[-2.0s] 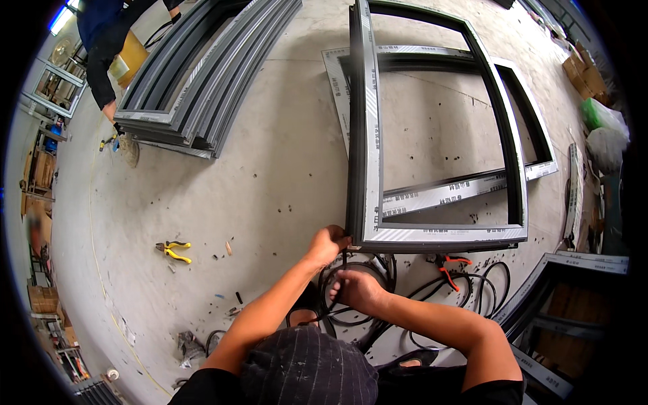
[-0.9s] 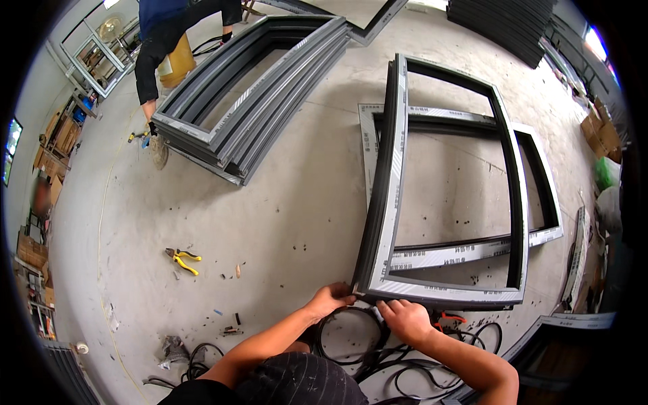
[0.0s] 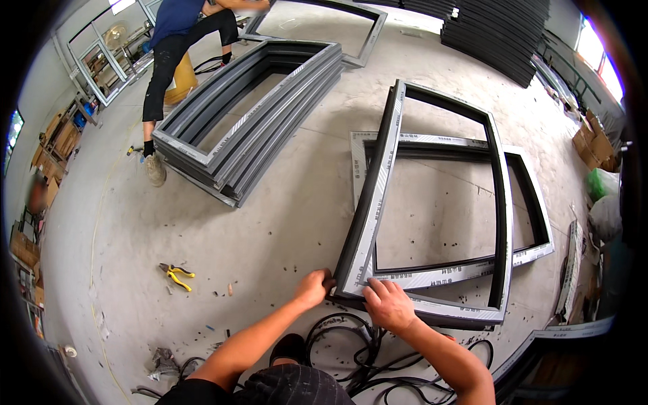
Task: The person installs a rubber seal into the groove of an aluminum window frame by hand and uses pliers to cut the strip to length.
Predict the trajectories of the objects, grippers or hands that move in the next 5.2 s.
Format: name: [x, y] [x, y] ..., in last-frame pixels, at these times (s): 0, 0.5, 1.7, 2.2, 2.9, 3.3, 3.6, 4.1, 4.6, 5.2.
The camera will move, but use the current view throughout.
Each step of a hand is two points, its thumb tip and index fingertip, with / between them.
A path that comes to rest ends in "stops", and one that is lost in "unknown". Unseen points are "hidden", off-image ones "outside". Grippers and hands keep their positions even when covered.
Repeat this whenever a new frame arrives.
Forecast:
long black rubber seal strip: [375, 359] [373, 358] [372, 363] [380, 360] [378, 360] [376, 358] [377, 361] [379, 360] [383, 361] [388, 369]
left hand: [335, 281]/[328, 281] [317, 287]/[322, 289] [329, 295]/[328, 298] [304, 271]/[306, 274] [312, 274]/[314, 277] [318, 276]/[319, 279] [317, 277]/[317, 281] [315, 276]/[317, 277] [363, 311]/[362, 308] [380, 355]/[380, 348]
right hand: [370, 304]/[368, 290] [350, 322]/[344, 308] [362, 320]/[350, 305] [420, 349]/[418, 350] [384, 330]/[392, 323] [377, 323]/[384, 322] [394, 341]/[395, 338] [413, 326]/[416, 323] [411, 336]/[414, 333] [387, 360]/[389, 356]

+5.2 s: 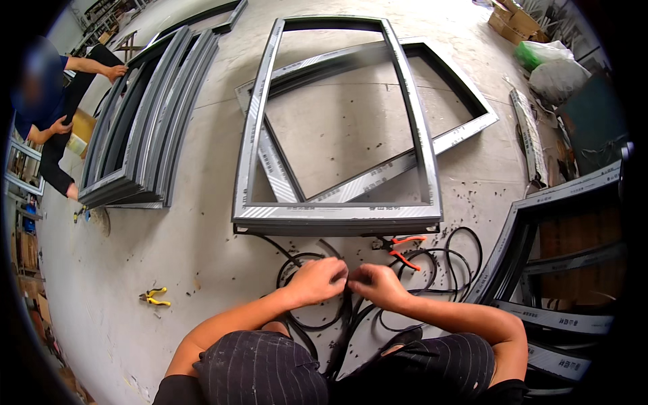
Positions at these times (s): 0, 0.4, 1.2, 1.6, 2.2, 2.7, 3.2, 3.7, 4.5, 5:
orange-handled pliers: [397, 249] [397, 249] [369, 298] [354, 279] [353, 277] [354, 270] [358, 264] [375, 265] [419, 280] [419, 280]
long black rubber seal strip: [359, 294] [356, 288] [382, 281] [387, 274] [381, 259] [377, 281] [364, 297] [362, 294] stops
left hand: [343, 282]/[341, 275] [331, 278]/[325, 274] [358, 255]/[352, 253] [352, 253]/[342, 247] [349, 251]/[341, 246] [344, 256]/[335, 251] [340, 266]/[334, 263] [344, 266]/[338, 262] [256, 234]/[259, 238] [254, 229]/[259, 232]
right hand: [353, 285]/[355, 280] [394, 278]/[402, 267] [370, 304]/[365, 300] [353, 286]/[349, 275] [354, 280]/[354, 277] [353, 281]/[348, 274] [366, 277]/[369, 271] [377, 275]/[388, 273] [347, 241]/[347, 237] [352, 241]/[348, 232]

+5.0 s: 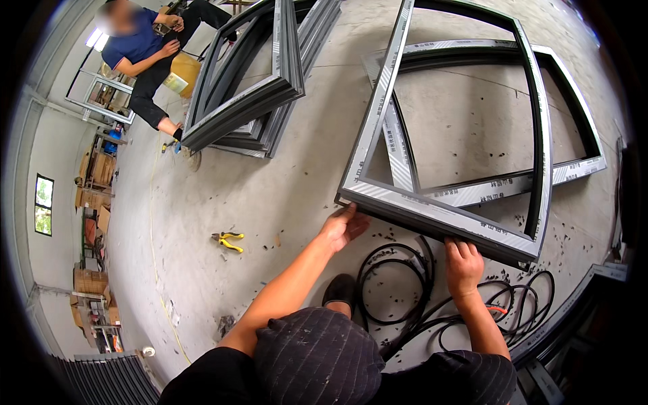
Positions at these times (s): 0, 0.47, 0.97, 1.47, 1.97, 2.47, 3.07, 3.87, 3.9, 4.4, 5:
left hand: [358, 205]/[360, 209] [373, 212]/[373, 215] [391, 218]/[391, 220] [414, 225]/[412, 227] [431, 232]/[429, 234] [444, 238]/[443, 238] [456, 242]/[454, 241] [457, 242]/[456, 244] [456, 241]/[455, 243] [429, 233]/[426, 233] [338, 200]/[335, 194]
right hand: [452, 249]/[452, 239] [452, 254]/[451, 240] [454, 253]/[452, 239] [462, 259]/[460, 244] [463, 256]/[463, 244] [464, 250]/[460, 251] [465, 244]/[463, 246] [467, 249]/[467, 253] [468, 249]/[468, 253] [461, 246]/[464, 243] [461, 245]/[463, 244]

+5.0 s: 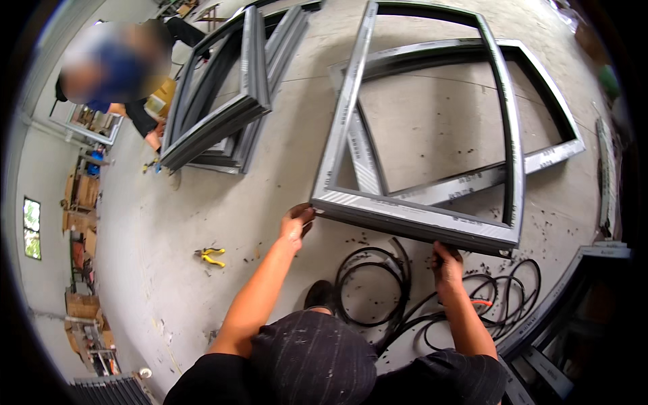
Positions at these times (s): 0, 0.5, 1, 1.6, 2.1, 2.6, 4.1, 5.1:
aluminum window frame: [425, 116] [425, 116] [431, 127] [452, 135] [484, 156] [487, 184] [598, 115] hidden
orange-handled pliers: [476, 304] [476, 304] [455, 305] [364, 315] stops
left hand: [311, 210]/[309, 205] [306, 205]/[307, 204] [301, 204]/[302, 204] [339, 243]/[342, 247] [382, 235]/[388, 246] [397, 202]/[419, 226] unknown
right hand: [436, 244]/[438, 243] [443, 253]/[442, 257] [472, 303]/[487, 295] [431, 311]/[443, 300] [442, 259]/[470, 232] [448, 309]/[469, 288] [519, 298]/[540, 293] [531, 343]/[538, 341]

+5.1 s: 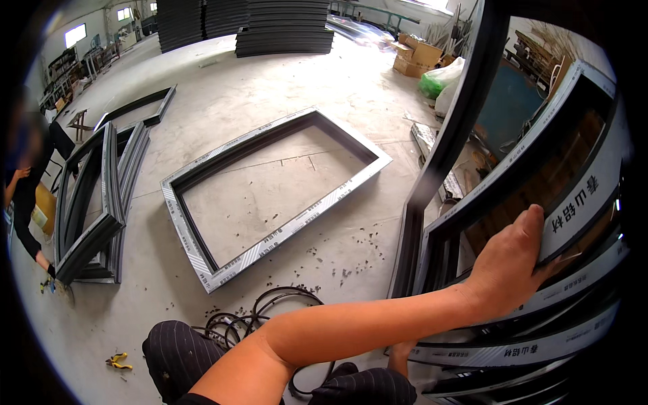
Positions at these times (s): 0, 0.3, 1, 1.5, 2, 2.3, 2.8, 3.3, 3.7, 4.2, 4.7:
aluminum window frame: [506, 182] [502, 190] [441, 239] stops
aluminum window frame: [271, 190] [271, 190] [271, 190] [271, 190] [259, 199] [261, 187] [234, 151] [218, 177] [245, 212] [261, 223] [239, 217]
left hand: [550, 253]/[537, 218] [546, 315]/[559, 262] [343, 257]/[341, 231] [235, 300]/[223, 270] [236, 284]/[231, 272] [248, 263]/[235, 249] [168, 125]/[182, 139] [125, 196]/[136, 199] [174, 294]/[189, 290] [158, 239]/[177, 233] [181, 276]/[197, 271]
right hand: [408, 318]/[421, 313] [400, 317]/[414, 311] [388, 331]/[395, 329] [312, 297]/[313, 296] [277, 304]/[282, 303] [242, 289]/[235, 293] [272, 254]/[270, 257] [294, 248]/[302, 242] [346, 241]/[351, 231] [322, 276]/[345, 269] [241, 287]/[252, 290]

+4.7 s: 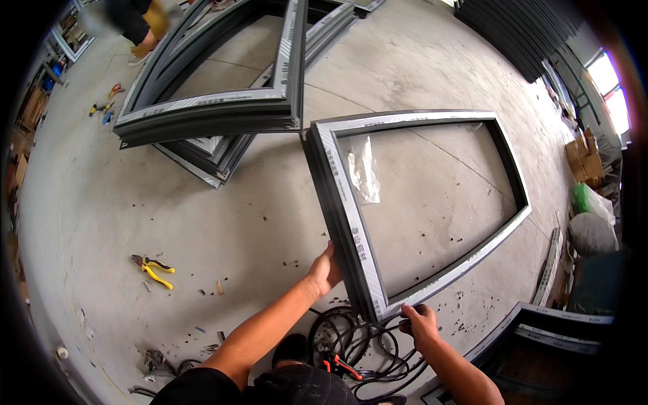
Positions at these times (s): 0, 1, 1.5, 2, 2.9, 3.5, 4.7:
aluminum window frame: [420, 202] [425, 200] [436, 203] stops
orange-handled pliers: [338, 366] [338, 366] [338, 366] [377, 365] [413, 317] hidden hidden
short black rubber offcut: hidden [317, 314] [315, 314] [329, 286] [286, 352] stops
left hand: [332, 238]/[354, 243] [329, 202]/[337, 215] [324, 318]/[315, 334] [341, 289]/[337, 302] [358, 330]/[342, 315] [375, 362]/[360, 363] [362, 281]/[361, 280]
right hand: [404, 304]/[406, 308] [414, 289]/[429, 271] [355, 360]/[359, 351] [347, 372]/[343, 350] [388, 335]/[386, 331] [392, 303]/[399, 293] [360, 371]/[358, 361]

